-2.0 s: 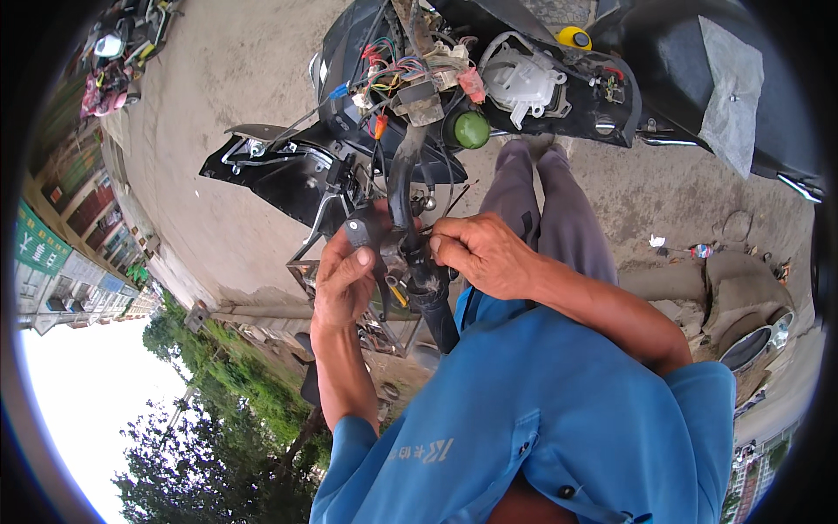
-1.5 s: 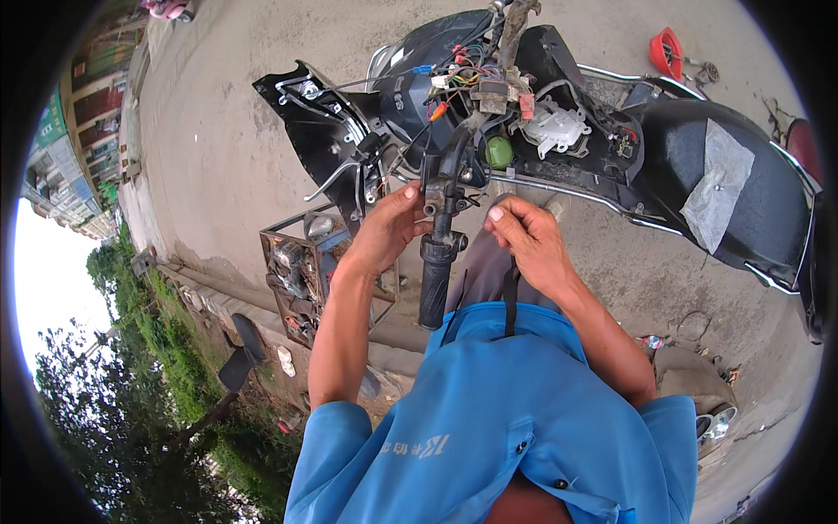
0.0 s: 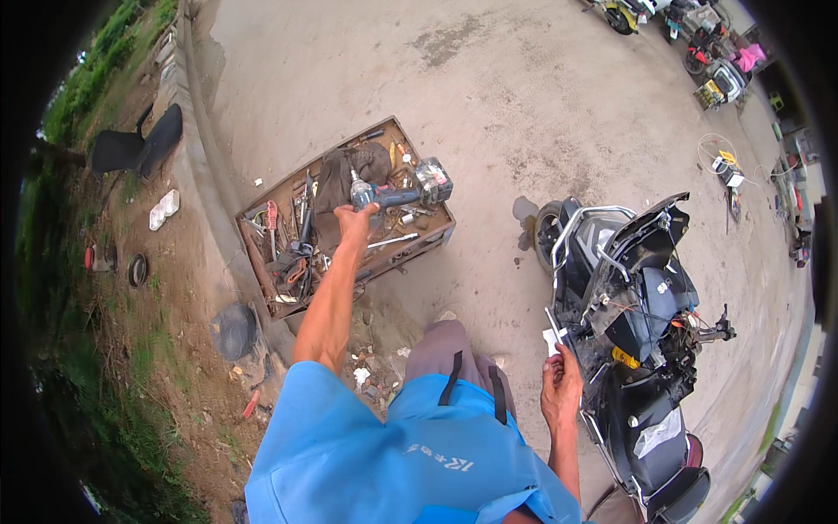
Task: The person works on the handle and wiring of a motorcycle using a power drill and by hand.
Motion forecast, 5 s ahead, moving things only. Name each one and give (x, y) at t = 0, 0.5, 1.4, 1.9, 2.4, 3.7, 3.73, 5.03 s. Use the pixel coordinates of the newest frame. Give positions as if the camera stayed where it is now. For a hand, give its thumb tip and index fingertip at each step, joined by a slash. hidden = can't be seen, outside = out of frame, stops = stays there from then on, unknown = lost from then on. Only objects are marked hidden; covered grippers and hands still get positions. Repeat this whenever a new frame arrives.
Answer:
cordless power drill: (390, 194) (516, 280) (693, 471) (687, 442) (680, 437) (682, 429) (682, 430) (692, 428)
left hand: (377, 205)/(352, 207) (477, 286)/(462, 238) (658, 341)/(648, 344) (672, 351)/(662, 341) (671, 359)/(659, 356) stops
right hand: (550, 367)/(557, 348) (429, 301)/(489, 259) (647, 464)/(650, 452) (640, 439)/(642, 427) (632, 439)/(633, 426) (634, 427)/(634, 411) (634, 426)/(634, 411) (643, 425)/(647, 403)

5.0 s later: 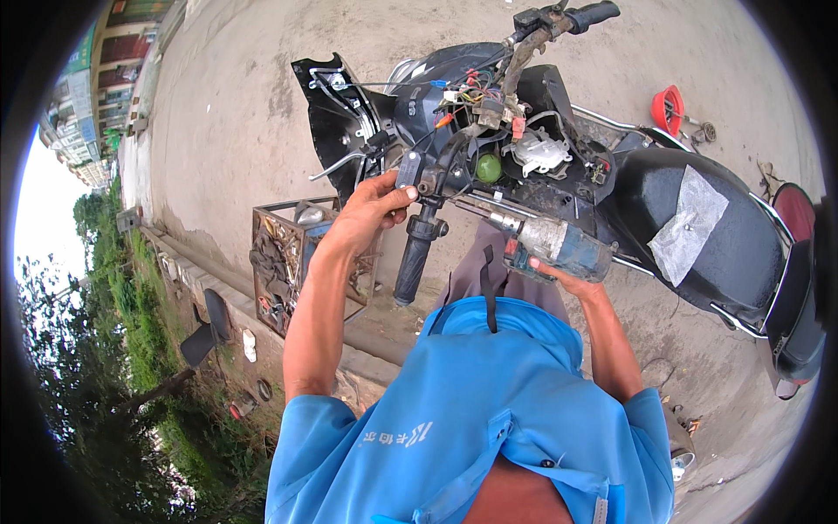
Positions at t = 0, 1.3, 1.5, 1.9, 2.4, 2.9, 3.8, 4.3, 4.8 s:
cordless power drill: (550, 245) (533, 244) (536, 249) (541, 246) (534, 246) (547, 241) (551, 244) (538, 247) (532, 250)
right hand: (528, 269)/(527, 232) (513, 261)/(508, 245) (514, 264)/(513, 244) (519, 264)/(519, 241) (516, 265)/(512, 242) (526, 262)/(526, 238) (528, 260)/(528, 240) (515, 264)/(513, 241) (510, 269)/(506, 249)

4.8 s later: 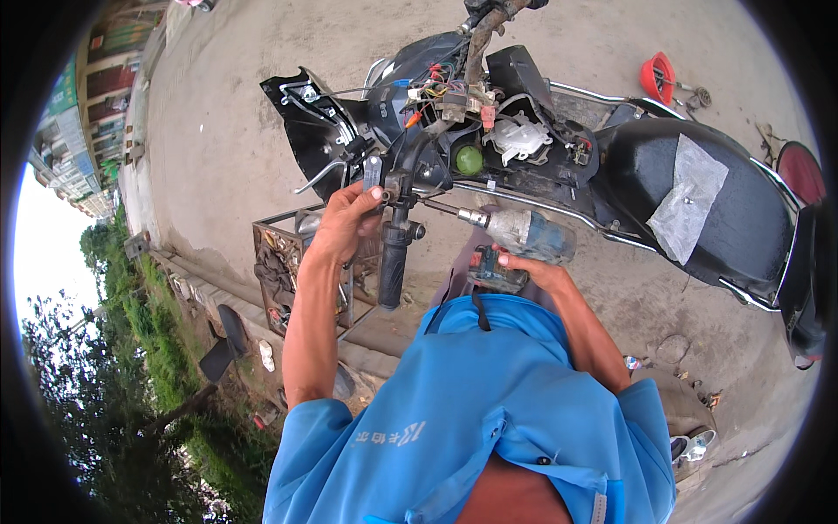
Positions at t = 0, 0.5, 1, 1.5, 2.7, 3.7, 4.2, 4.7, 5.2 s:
cordless power drill: (521, 240) (525, 233) (532, 232) (528, 234) (528, 236) (531, 237) (533, 233) (582, 247) (587, 286)
left hand: (380, 190)/(387, 194) (384, 189)/(388, 193) (386, 187)/(390, 192) (388, 186)/(392, 193) (390, 183)/(397, 187) (392, 181)/(396, 185) (390, 181)/(395, 178) (430, 257)/(372, 216) (423, 250)/(365, 220)
right hand: (499, 261)/(495, 241) (505, 249)/(499, 230) (509, 251)/(509, 229) (506, 253)/(505, 225) (507, 253)/(506, 222) (523, 246)/(516, 226) (528, 241)/(522, 218) (562, 254)/(568, 227) (567, 283)/(580, 259)

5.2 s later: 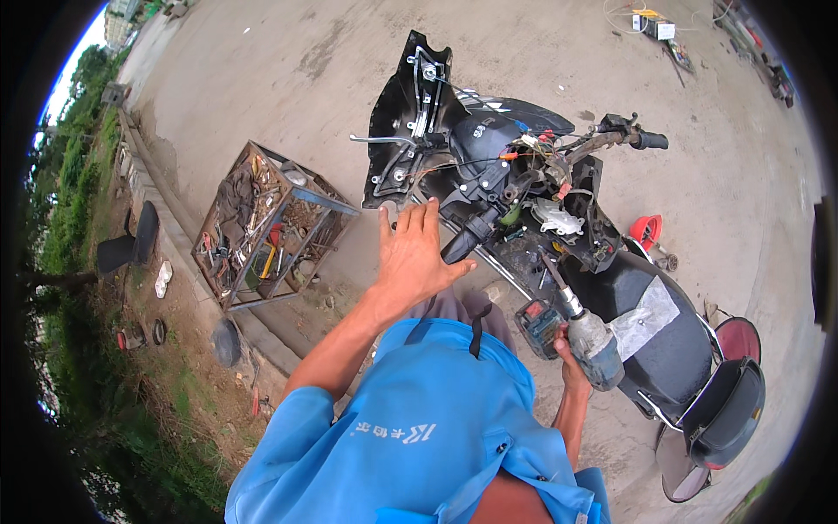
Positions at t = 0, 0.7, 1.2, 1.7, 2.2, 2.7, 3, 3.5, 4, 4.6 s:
cordless power drill: (584, 341) (279, 228) (238, 208) (235, 217) stops
clear bubble wrap bag: (643, 318) (643, 318) (643, 318) (643, 318) (643, 318) (643, 317) (643, 315) (607, 329) (526, 347) (375, 52)
small silver bolt: hidden hidden hidden hidden hidden hidden hidden hidden (533, 392) (429, 347)
left hand: (467, 257)/(434, 202) (311, 275)/(300, 237) (253, 228)/(245, 225) (244, 227)/(239, 219) (285, 214)/(288, 205) (303, 230)/(307, 224) (327, 224)/(332, 220) (438, 246)/(449, 231) (506, 355)/(517, 354) (402, 341)/(425, 327)
right hand: (553, 340)/(566, 326) (279, 254)/(293, 229) (316, 241)/(331, 216) (388, 272)/(403, 260) (591, 342)/(596, 337) (632, 323)/(638, 327) (634, 324)/(636, 329) (609, 346)/(612, 338) (536, 395)/(538, 384) (426, 355)/(440, 341)

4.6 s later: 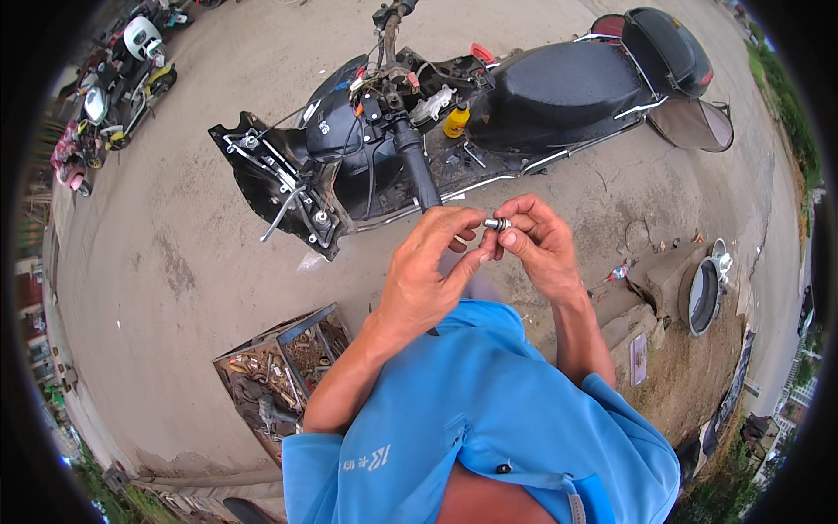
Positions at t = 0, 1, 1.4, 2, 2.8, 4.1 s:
small silver bolt: (496, 224) (456, 145) (458, 128) (455, 127) (460, 123) (466, 121)
left hand: (480, 251)/(476, 211) (389, 203)/(380, 192) (316, 182)/(315, 178) (331, 186)/(327, 185) (318, 193)/(305, 194) (353, 132)/(346, 138)
right hand: (504, 234)/(495, 215) (462, 144)/(454, 138) (464, 127)/(457, 121) (460, 125)/(457, 120) (465, 121)/(461, 116) (472, 119)/(468, 115)

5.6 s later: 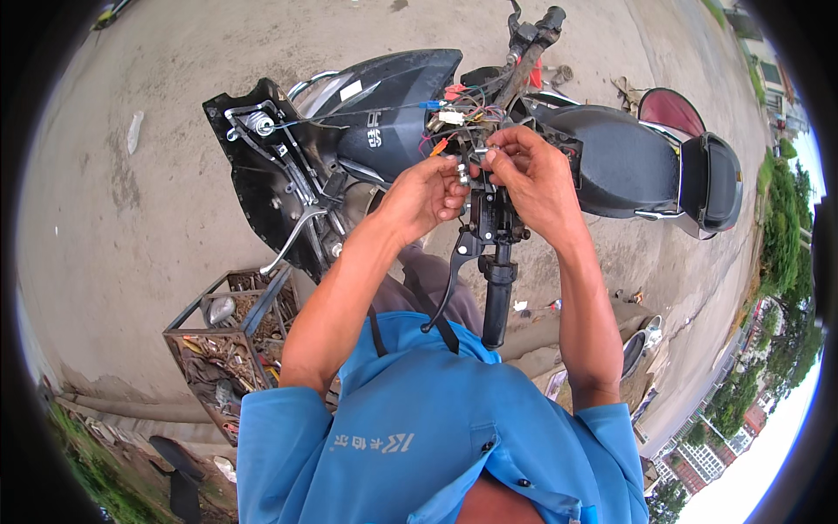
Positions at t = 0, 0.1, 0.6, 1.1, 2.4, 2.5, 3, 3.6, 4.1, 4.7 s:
small silver bolt: (482, 151) (471, 145) (461, 132) (499, 181) (480, 179) (481, 178) (475, 185) (477, 200) (528, 171) (481, 160)
black brake hose with metal eye fitting: (462, 176) (458, 174) (447, 178) (409, 204) (468, 208) (469, 207) (469, 194) (418, 188) (448, 180) (471, 177)
left hand: (454, 156)/(476, 174) (451, 153)/(467, 172) (461, 179)/(459, 177) (469, 193)/(478, 196) (475, 196)/(467, 189) (474, 195)/(468, 188) (465, 177)/(457, 176) (482, 212)/(476, 192) (446, 183)/(448, 171) (473, 179)/(474, 169)
right hand: (494, 156)/(493, 151) (482, 145)/(480, 143) (474, 136)/(467, 133) (509, 184)/(502, 179) (484, 188)/(482, 185) (484, 187)/(482, 184) (478, 192)/(478, 188) (478, 198)/(478, 189) (535, 177)/(529, 166) (494, 156)/(485, 143)

